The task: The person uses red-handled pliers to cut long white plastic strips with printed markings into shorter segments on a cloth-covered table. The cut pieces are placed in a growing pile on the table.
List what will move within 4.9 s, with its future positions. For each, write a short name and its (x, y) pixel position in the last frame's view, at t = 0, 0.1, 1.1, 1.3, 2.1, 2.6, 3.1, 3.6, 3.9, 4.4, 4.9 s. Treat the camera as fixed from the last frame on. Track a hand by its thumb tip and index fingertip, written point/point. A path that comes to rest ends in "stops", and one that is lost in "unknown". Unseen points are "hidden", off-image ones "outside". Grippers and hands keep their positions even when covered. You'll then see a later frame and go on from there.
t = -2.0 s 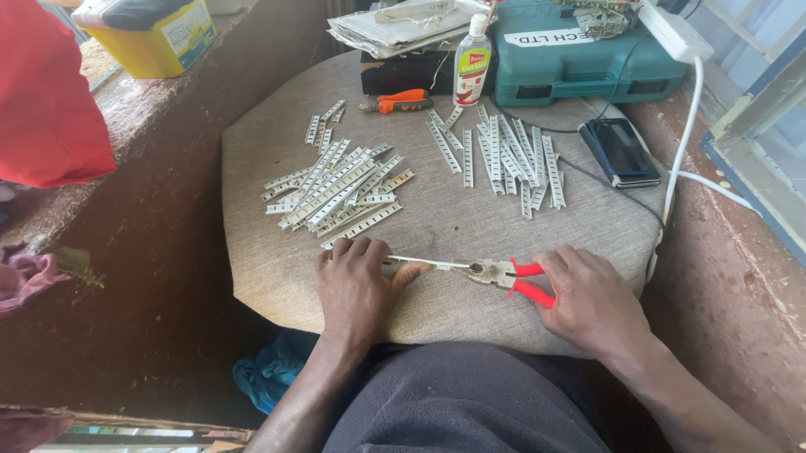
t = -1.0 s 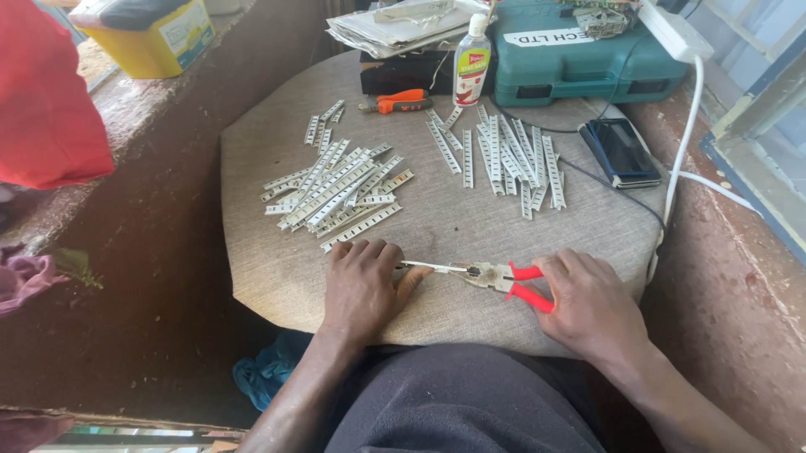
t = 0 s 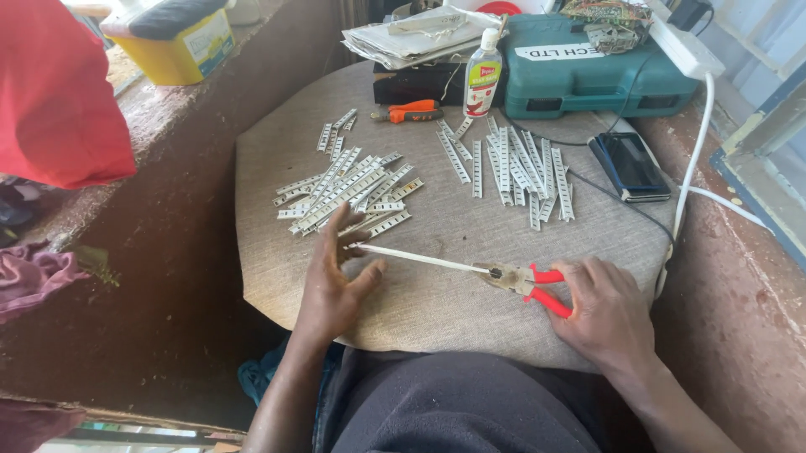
white marked plastic strip: (421, 258) (424, 256) (413, 246) (398, 215) hidden hidden hidden hidden hidden hidden hidden
white marked plastic strip: (477, 169) (477, 169) (477, 169) (477, 169) (477, 169) (475, 179) (443, 249) (431, 242) (430, 248) (426, 258) (421, 264)
left hand: (385, 269)/(343, 201) (380, 264)/(348, 206) (351, 242)/(363, 228) (342, 237)/(349, 222) (441, 189)/(447, 178) (472, 218)/(471, 208) (404, 271)/(417, 246) (409, 252)/(412, 245) (421, 258)/(416, 247) (417, 266)/(412, 260) (368, 241)/(387, 234)
right hand: (541, 294)/(554, 269) (541, 292)/(557, 267) (554, 281)/(534, 254) (556, 278)/(539, 251) (558, 278)/(544, 249) (558, 278)/(546, 251) (561, 280)/(551, 254) (555, 279)/(547, 253) (554, 277)/(546, 252) (551, 276)/(543, 251) (550, 274)/(571, 274)

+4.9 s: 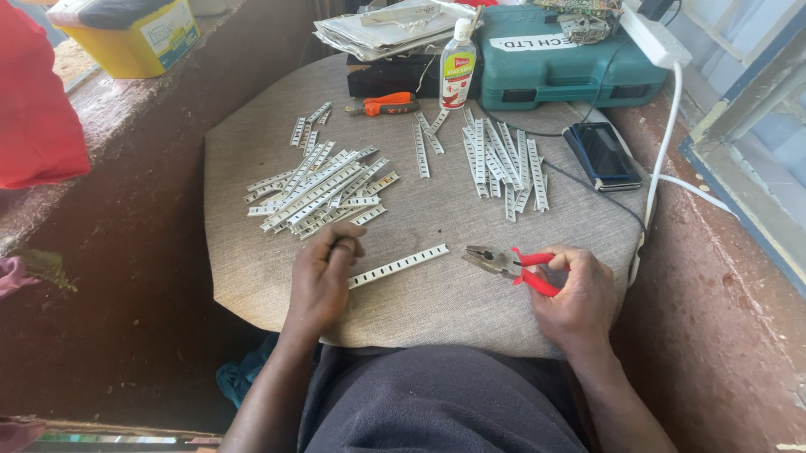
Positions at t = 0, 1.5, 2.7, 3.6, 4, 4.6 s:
red-handled pliers: (516, 267) (522, 265) (518, 263) (498, 252) (497, 252) (489, 256)
left hand: (347, 242)/(366, 234) (275, 239)/(318, 282) (403, 275)/(397, 266) (387, 281)/(386, 271) stops
right hand: (530, 269)/(550, 269) (534, 275)/(556, 278) (523, 272)/(543, 278) (507, 260)/(526, 234) (505, 264)/(525, 235) (500, 268)/(518, 246)

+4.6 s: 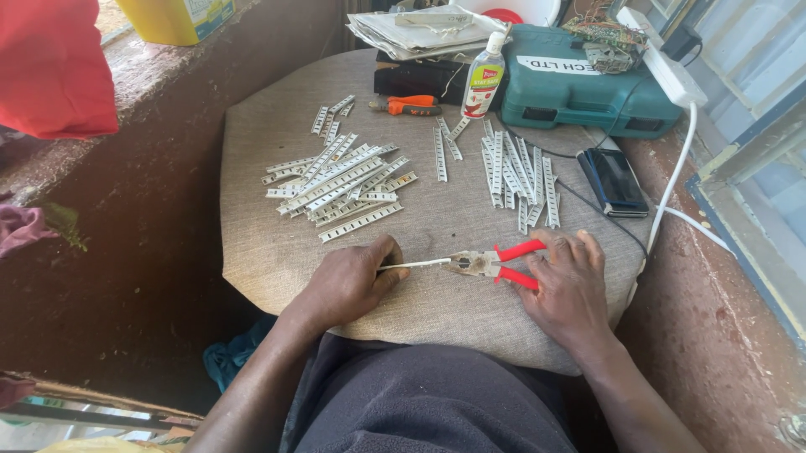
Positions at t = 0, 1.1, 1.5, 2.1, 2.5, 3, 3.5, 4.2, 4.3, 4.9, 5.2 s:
white marked plastic strip: (403, 266) (412, 263) (417, 267) (414, 261) (412, 262) (410, 261) (409, 265) (420, 271) (419, 271) (426, 262) (421, 270)
left hand: (399, 275)/(396, 266) (414, 272)/(406, 265) (415, 276)/(409, 266) (412, 269)/(406, 261) (411, 267)/(405, 262) (410, 265)/(403, 261) (412, 270)/(402, 266) (416, 276)/(404, 275) (420, 277)/(405, 276) (417, 272)/(424, 249) (427, 278)/(424, 259)
right hand: (504, 277)/(524, 258) (500, 288)/(513, 264) (507, 280)/(509, 262) (514, 263)/(517, 227) (516, 256)/(534, 215) (523, 264)/(537, 216) (503, 261)/(518, 239) (519, 259)/(516, 240) (517, 257)/(514, 240) (522, 255)/(529, 223) (523, 256)/(529, 230)

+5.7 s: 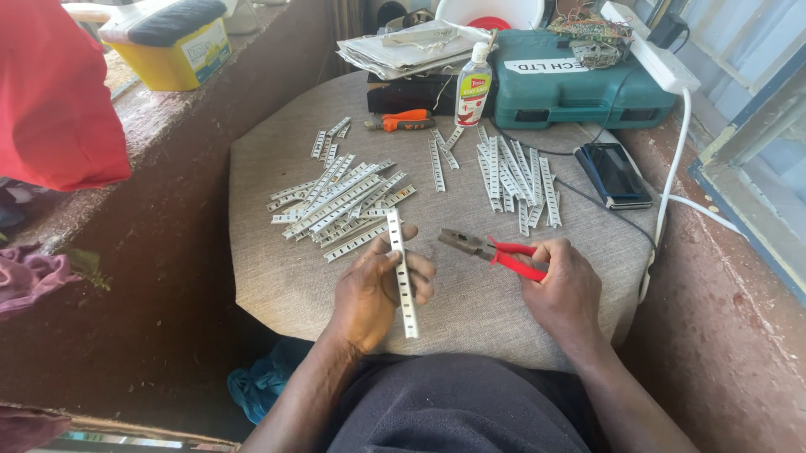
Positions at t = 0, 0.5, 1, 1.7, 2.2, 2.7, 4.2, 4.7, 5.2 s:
red-handled pliers: (492, 252) (500, 249) (503, 245) (515, 247) (480, 281) stops
white marked plastic strip: (403, 273) (400, 259) (387, 274) (403, 283) (403, 287) (406, 291) (374, 293) stops
left hand: (397, 256)/(415, 232) (395, 252)/(386, 223) (374, 282)/(364, 279) (406, 295)/(402, 282) (405, 291)/(392, 308) (409, 295)/(390, 310) (418, 292)/(395, 297) (416, 285)/(395, 300) (418, 282)/(394, 299)
right hand: (516, 262)/(538, 263) (510, 265)/(541, 273) (517, 262)/(549, 258) (518, 257)/(539, 265) (497, 284)/(515, 275) (496, 286)/(511, 278) (491, 289)/(509, 267) (492, 284)/(510, 269) (497, 282)/(509, 267)

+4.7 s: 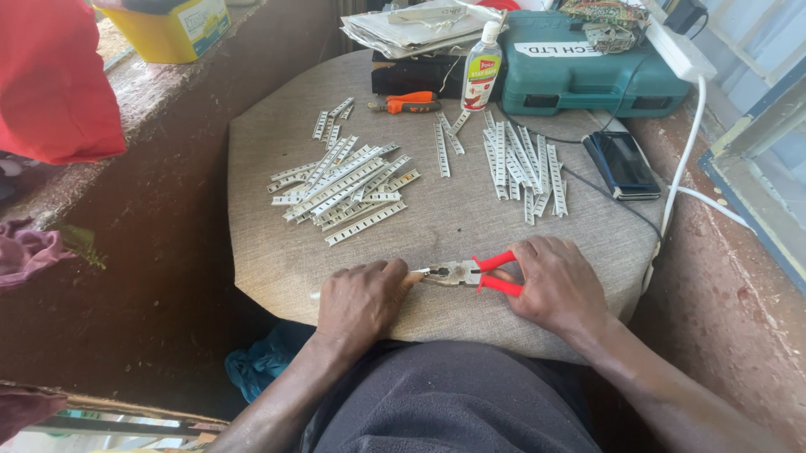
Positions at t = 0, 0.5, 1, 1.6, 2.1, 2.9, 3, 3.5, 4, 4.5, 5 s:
red-handled pliers: (477, 273) (477, 271) (492, 271) (568, 210) (508, 265) (478, 275) (478, 277) (475, 281) (476, 281) (479, 279) (504, 268)
white marked plastic strip: (375, 282) (377, 281) (367, 284) (365, 287) (361, 290) (366, 291) (370, 292) (368, 296) (368, 296) (366, 291) (379, 296)
left hand: (416, 273)/(394, 288) (419, 270)/(394, 287) (414, 287)/(395, 285) (408, 287)/(392, 283) (411, 290)/(388, 288) (415, 295)/(388, 292) (417, 297)/(387, 293) (419, 294)/(388, 296) (419, 292)/(387, 300) (422, 300)/(394, 292) (422, 299)/(411, 292)
right hand: (493, 273)/(512, 259) (498, 272)/(511, 257) (520, 259)/(523, 236) (544, 231)/(531, 241) (510, 284)/(536, 273) (495, 290)/(510, 271) (496, 287)/(512, 271) (482, 294)/(500, 242) (489, 281)/(510, 259) (506, 270)/(504, 236) (512, 266)/(513, 235)

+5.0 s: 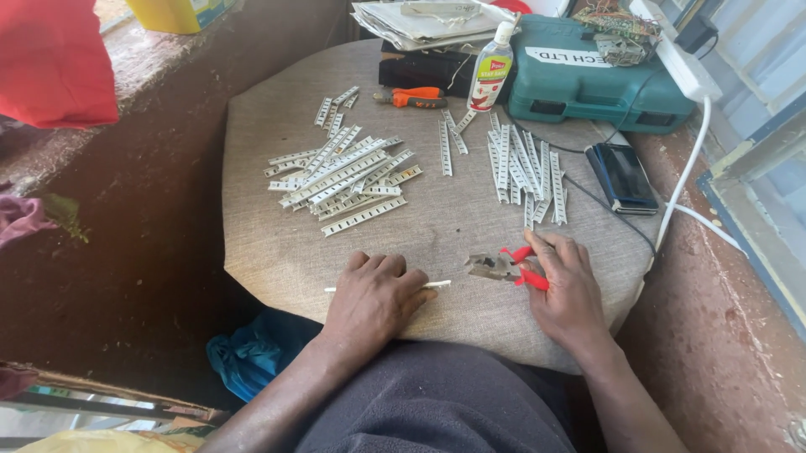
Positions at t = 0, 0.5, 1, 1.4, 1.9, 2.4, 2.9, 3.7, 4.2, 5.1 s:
red-handled pliers: (514, 268) (499, 271) (490, 271) (491, 274) (490, 279) (489, 278) (504, 286) (508, 277) (508, 278) (521, 258)
white marked plastic strip: (388, 287) (385, 285) (385, 285) (387, 276) (386, 274) (383, 271) (398, 279) hidden hidden hidden
white marked plastic strip: (445, 148) (445, 148) (445, 148) (445, 148) (445, 148) (445, 148) (445, 148) (445, 148) (445, 148) (433, 255)
left hand: (431, 293)/(420, 286) (420, 284)/(420, 285) (425, 281)/(415, 290) (425, 278)/(408, 282) (427, 274)/(406, 279) (428, 270)/(401, 280) (441, 290)/(411, 286) (367, 159)/(362, 150) (457, 194)/(463, 179) (410, 268)/(406, 252)
right hand: (522, 267)/(525, 236) (519, 265)/(522, 238) (515, 262)/(516, 236) (498, 286)/(511, 253) (497, 289)/(509, 267) (503, 287)/(510, 274) (502, 299)/(510, 256) (506, 295)/(520, 254) (507, 299)/(522, 257) (515, 278)/(547, 254)

